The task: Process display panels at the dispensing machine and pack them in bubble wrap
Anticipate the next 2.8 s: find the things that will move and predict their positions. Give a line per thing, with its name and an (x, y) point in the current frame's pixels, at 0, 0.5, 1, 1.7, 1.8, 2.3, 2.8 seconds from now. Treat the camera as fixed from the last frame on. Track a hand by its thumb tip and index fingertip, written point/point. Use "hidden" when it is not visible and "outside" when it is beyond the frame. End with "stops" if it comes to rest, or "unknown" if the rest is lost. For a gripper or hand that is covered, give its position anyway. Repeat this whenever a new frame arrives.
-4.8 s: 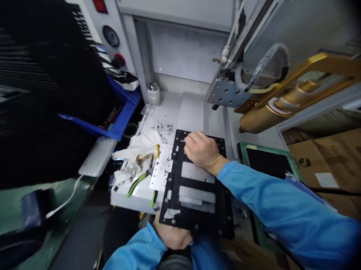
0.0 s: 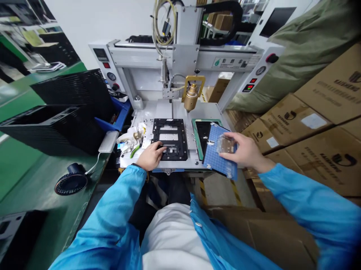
blue pressing plate with metal block: (222, 151) (172, 139) (171, 138) stops
left hand: (162, 154)/(166, 148) (132, 203)/(135, 191) (124, 224)/(126, 215) (145, 220)/(148, 211) (144, 224)/(146, 214) (145, 215)/(148, 208) (152, 220)/(154, 212)
right hand: (215, 150)/(216, 133) (171, 141)/(169, 128) (171, 141)/(169, 128) (162, 176)/(154, 168) (160, 176)/(153, 169) (158, 176)/(149, 168) (158, 175)/(150, 165)

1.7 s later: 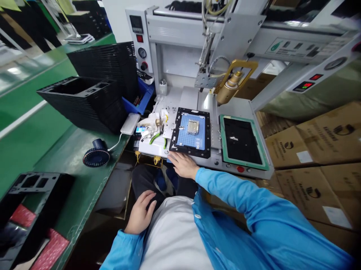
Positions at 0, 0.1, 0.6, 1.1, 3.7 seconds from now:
left hand: (153, 204)/(156, 196) (152, 207)/(154, 198) (153, 199)/(156, 193) (158, 205)/(161, 198) (140, 186)/(140, 184)
right hand: (174, 168)/(167, 158) (172, 167)/(165, 158) (169, 166)/(162, 156) (169, 165)/(163, 154) (160, 177)/(161, 164)

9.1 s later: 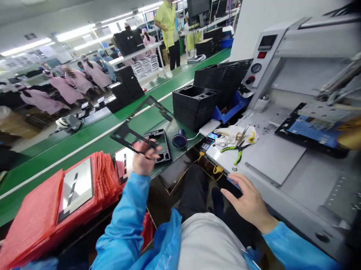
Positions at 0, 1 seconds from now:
black plastic bezel frame: (142, 125) (125, 132)
left hand: (135, 142)/(144, 139) (155, 164)/(156, 150)
right hand: (225, 189)/(228, 178) (246, 187)/(249, 188)

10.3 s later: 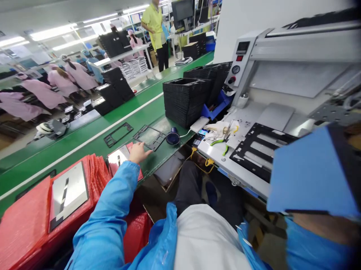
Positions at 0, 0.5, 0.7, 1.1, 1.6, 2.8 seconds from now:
blue pressing plate with metal block: hidden hidden hidden outside (324, 192) (260, 151)
black plastic bezel frame: (149, 137) (186, 138) (208, 139) (253, 140) (255, 150) hidden

